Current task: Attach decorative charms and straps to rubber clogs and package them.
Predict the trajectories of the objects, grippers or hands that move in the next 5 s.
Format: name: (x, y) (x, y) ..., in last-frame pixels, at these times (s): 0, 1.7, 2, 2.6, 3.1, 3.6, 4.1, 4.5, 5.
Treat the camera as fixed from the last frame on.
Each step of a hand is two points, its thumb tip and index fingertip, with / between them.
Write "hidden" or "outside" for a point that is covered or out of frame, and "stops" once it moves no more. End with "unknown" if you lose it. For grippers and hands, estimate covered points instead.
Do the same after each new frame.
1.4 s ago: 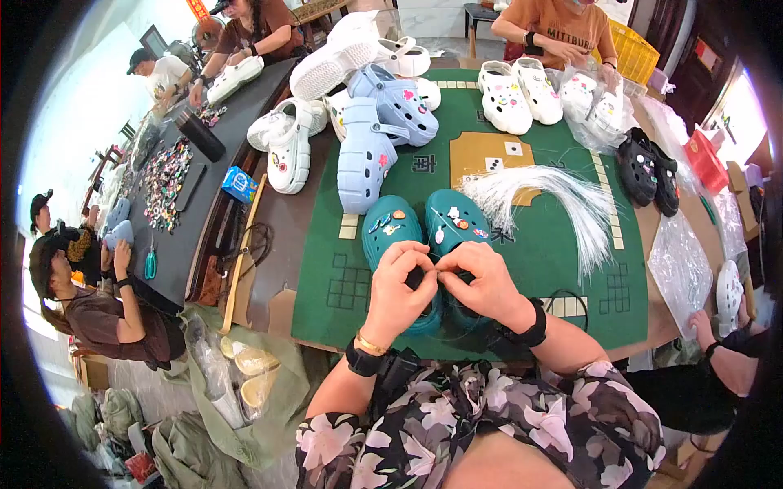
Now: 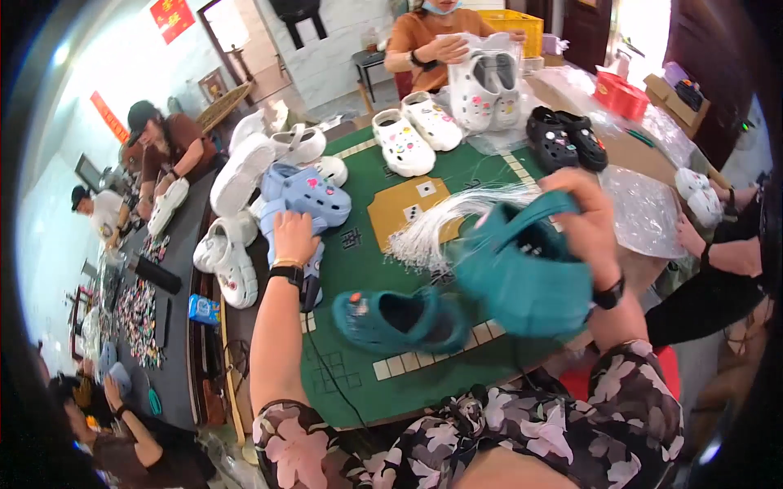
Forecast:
teal clog with charms: (399, 320) (578, 206) stops
teal clog with charms: (524, 271) (631, 225) stops
light blue clog with red bow charm: (294, 254) (379, 342) (397, 328) (401, 319) stops
light blue clog with pink and blue charms: (308, 196) (324, 309) (340, 333) (351, 340) stops
thin white plastic tie: hidden hidden hidden hidden hidden hidden (501, 270) (419, 355) (396, 367)
left hand: (309, 233)/(305, 223) (333, 359)/(327, 351) (358, 381)/(349, 375) (387, 376)/(377, 358) (403, 351)/(388, 339) (389, 369)/(367, 347) (365, 364)/(361, 346) (365, 363)/(366, 349) (380, 369)/(381, 368)
right hand: (549, 217)/(546, 193) (421, 339)/(395, 338) (424, 300)/(411, 286) (431, 322)/(413, 314) (456, 266)/(450, 251) (468, 247)/(470, 247) (490, 263)/(490, 264) (429, 369)/(433, 367) (407, 367)/(409, 363)

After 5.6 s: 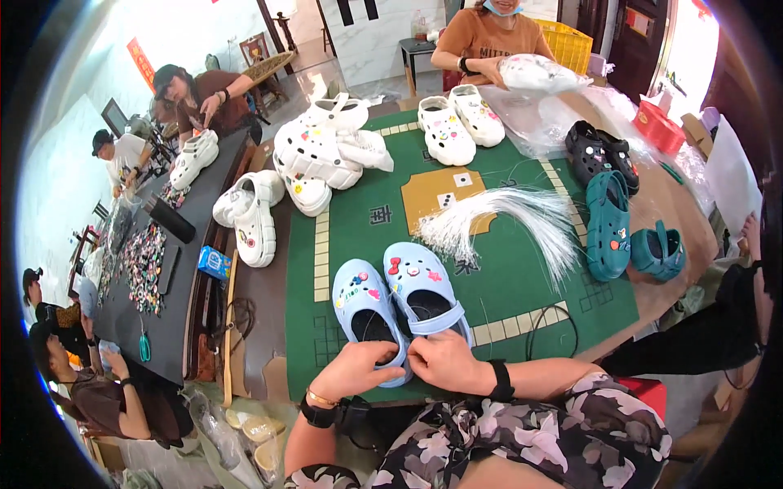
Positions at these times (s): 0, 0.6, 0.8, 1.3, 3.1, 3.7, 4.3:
thin white plastic tie: (406, 356) (416, 344) (438, 332) (428, 338) (439, 339) (439, 342) (430, 311)
left hand: (403, 371)/(392, 358) (366, 337)/(364, 337) (379, 326)/(378, 323) (424, 300)/(418, 305) (446, 312)/(439, 318) (434, 320)/(429, 320) (421, 323)/(423, 315)
right hand: (412, 357)/(416, 354) (469, 353)/(465, 347) (501, 329)/(497, 324) (444, 387)/(441, 383) (451, 372)/(445, 367) (457, 359)/(453, 352) (438, 305)/(434, 302)

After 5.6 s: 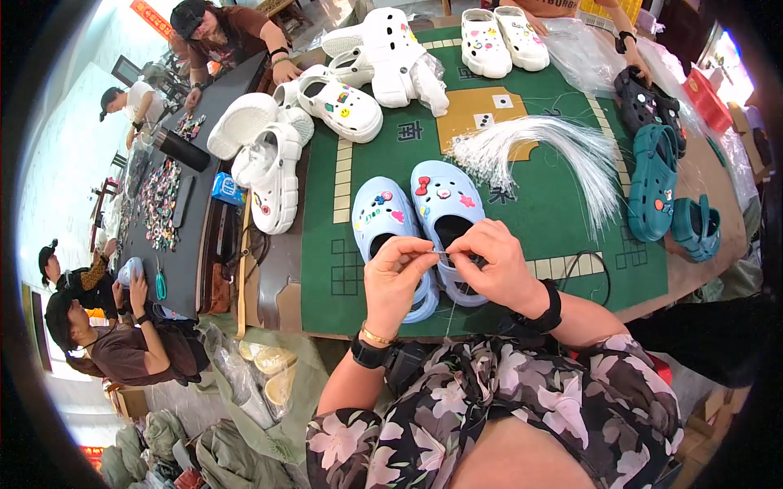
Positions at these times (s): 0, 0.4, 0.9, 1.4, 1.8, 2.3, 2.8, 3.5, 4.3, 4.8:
light blue clog with red bow charm: (450, 220) (450, 220) (450, 220) (450, 220) (450, 220) (447, 221) (511, 205) (647, 108) (638, 114) (638, 114)
light blue clog with pink and blue charms: (389, 235) (389, 235) (389, 235) (389, 235) (389, 235) (388, 250) (484, 273) (684, 160) (691, 165) (691, 165)
white clog with smiley charm: (339, 105) (339, 105) (339, 105) (339, 105) (339, 105) (339, 105) (339, 105) (339, 105) (351, 104) (397, 153)
white clog with round red charm: (275, 183) (275, 183) (275, 183) (275, 183) (275, 183) (296, 181) (309, 185) (341, 191) (360, 198) (360, 198)
left hand: (431, 258)/(427, 248) (432, 260)/(429, 249) (439, 257)/(437, 243) (449, 262)/(447, 256) (429, 252)/(422, 236) (319, 180)/(312, 165) (325, 174)/(324, 173) (331, 150)/(324, 149) (359, 112)/(345, 111) (344, 150)/(361, 121)
right hand: (459, 255)/(456, 252) (459, 257)/(457, 254) (461, 254)/(462, 255) (462, 258)/(464, 259) (470, 238)/(469, 219) (417, 300)/(402, 253) (526, 243)/(525, 222) (672, 143)/(674, 131) (680, 220)/(680, 211) (668, 217)/(667, 207)

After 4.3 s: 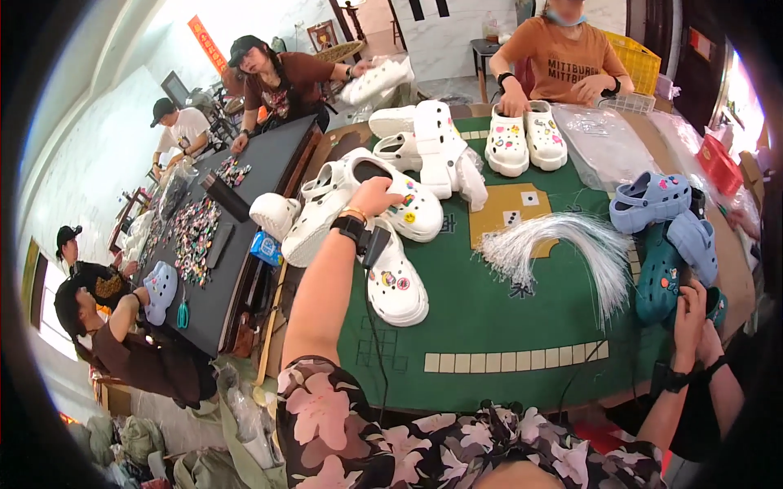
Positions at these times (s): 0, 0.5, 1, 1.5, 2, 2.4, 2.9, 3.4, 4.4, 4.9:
white clog with smiley charm: (398, 198) (434, 245) (417, 251) (393, 313) (385, 308) (392, 318) (407, 313) (414, 320) stops
white clog with round red charm: (391, 276) (391, 276) (403, 296) (448, 321) (436, 316) (445, 324) (458, 306) stops
crumpled translucent plastic wrap: hidden hidden hidden (430, 339) (414, 363) (634, 186) hidden hidden hidden hidden
left hand: (401, 200)/(387, 197) (383, 233)/(401, 207) (388, 254)/(385, 242) (411, 336)/(395, 337) (396, 329)/(378, 335) (417, 338)/(385, 334) (432, 321)/(407, 327) (426, 372)/(418, 336) (444, 348)/(440, 337) (449, 350)/(444, 332)
right hand: (686, 300)/(686, 291) (673, 300)/(673, 291) (660, 309)/(660, 303) (452, 372)/(449, 332) (425, 384)/(422, 374) (669, 193)/(660, 191) (608, 251)/(610, 240) (577, 257)/(579, 251) (659, 225)/(656, 218) (639, 234)/(636, 229)

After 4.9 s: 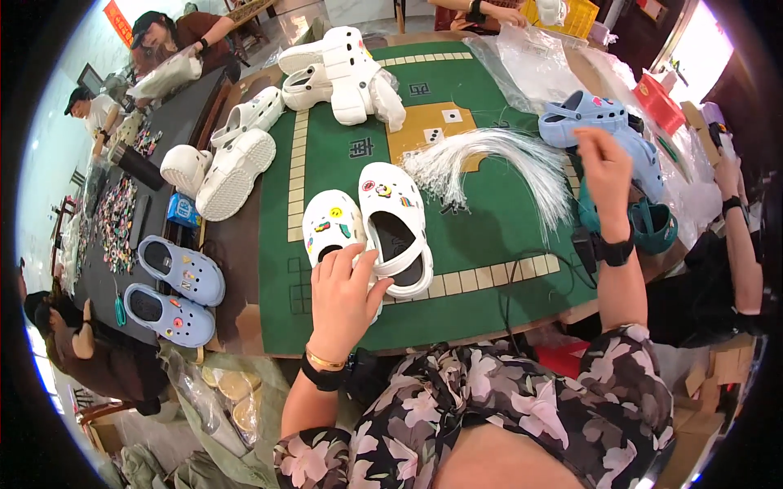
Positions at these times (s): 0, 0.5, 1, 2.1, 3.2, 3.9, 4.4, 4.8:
thin white plastic tie: (575, 138) (412, 327) (403, 337) (379, 306) (376, 269) (358, 252) (360, 258) (361, 258)
left hand: (385, 277)/(375, 257) (390, 313)/(392, 293) (369, 358)/(364, 351) (339, 310)/(334, 302) (317, 264)/(307, 252) (335, 263)/(342, 252) (338, 266)/(350, 269) (339, 266)/(352, 261)
right hand: (582, 137)/(578, 133) (444, 324)/(436, 320) (450, 321)/(445, 317) (421, 297)/(412, 293) (431, 209)/(424, 201) (378, 255)/(376, 249) stops

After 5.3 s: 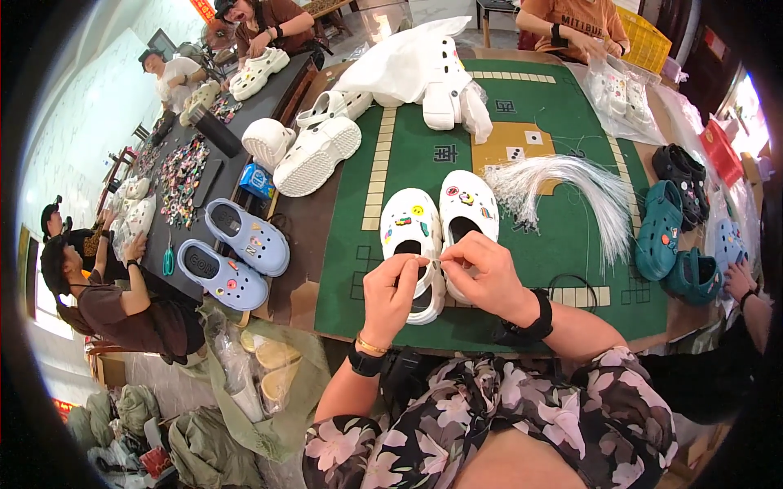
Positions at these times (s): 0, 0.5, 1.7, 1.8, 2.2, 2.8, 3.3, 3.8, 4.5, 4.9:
white clog with smiley charm: (412, 249) (412, 249) (412, 249) (412, 249) (412, 249) (412, 249) (412, 249) (412, 249) (432, 262) (602, 122)
white clog with round red charm: (470, 231) (470, 231) (470, 231) (470, 231) (470, 231) (470, 231) (470, 231) (470, 231) (476, 209) (639, 133)
periwinkle clog with letter charms: (247, 237) (247, 237) (247, 237) (247, 237) (247, 237) (247, 237) (247, 237) (247, 237) (249, 245) (364, 262)
periwinkle clog with round pink charm: (223, 275) (223, 275) (223, 275) (223, 275) (223, 275) (223, 275) (223, 275) (223, 275) (219, 272) (311, 260)
left hand: (410, 262)/(421, 261) (412, 262)/(421, 262) (429, 274)/(431, 275) (435, 279)/(434, 281) (423, 272)/(423, 263) (426, 268)/(426, 258) (436, 280)/(434, 277) (313, 243)/(285, 220) (243, 241)/(235, 247) (349, 255)/(326, 253)
right hand: (446, 265)/(448, 259) (445, 267)/(447, 261) (444, 271)/(448, 269) (444, 269)/(448, 266) (440, 271)/(443, 267) (442, 265)/(441, 257) (445, 268)/(450, 266) (479, 247)/(476, 216) (474, 252)/(470, 243) (643, 128)/(639, 115)

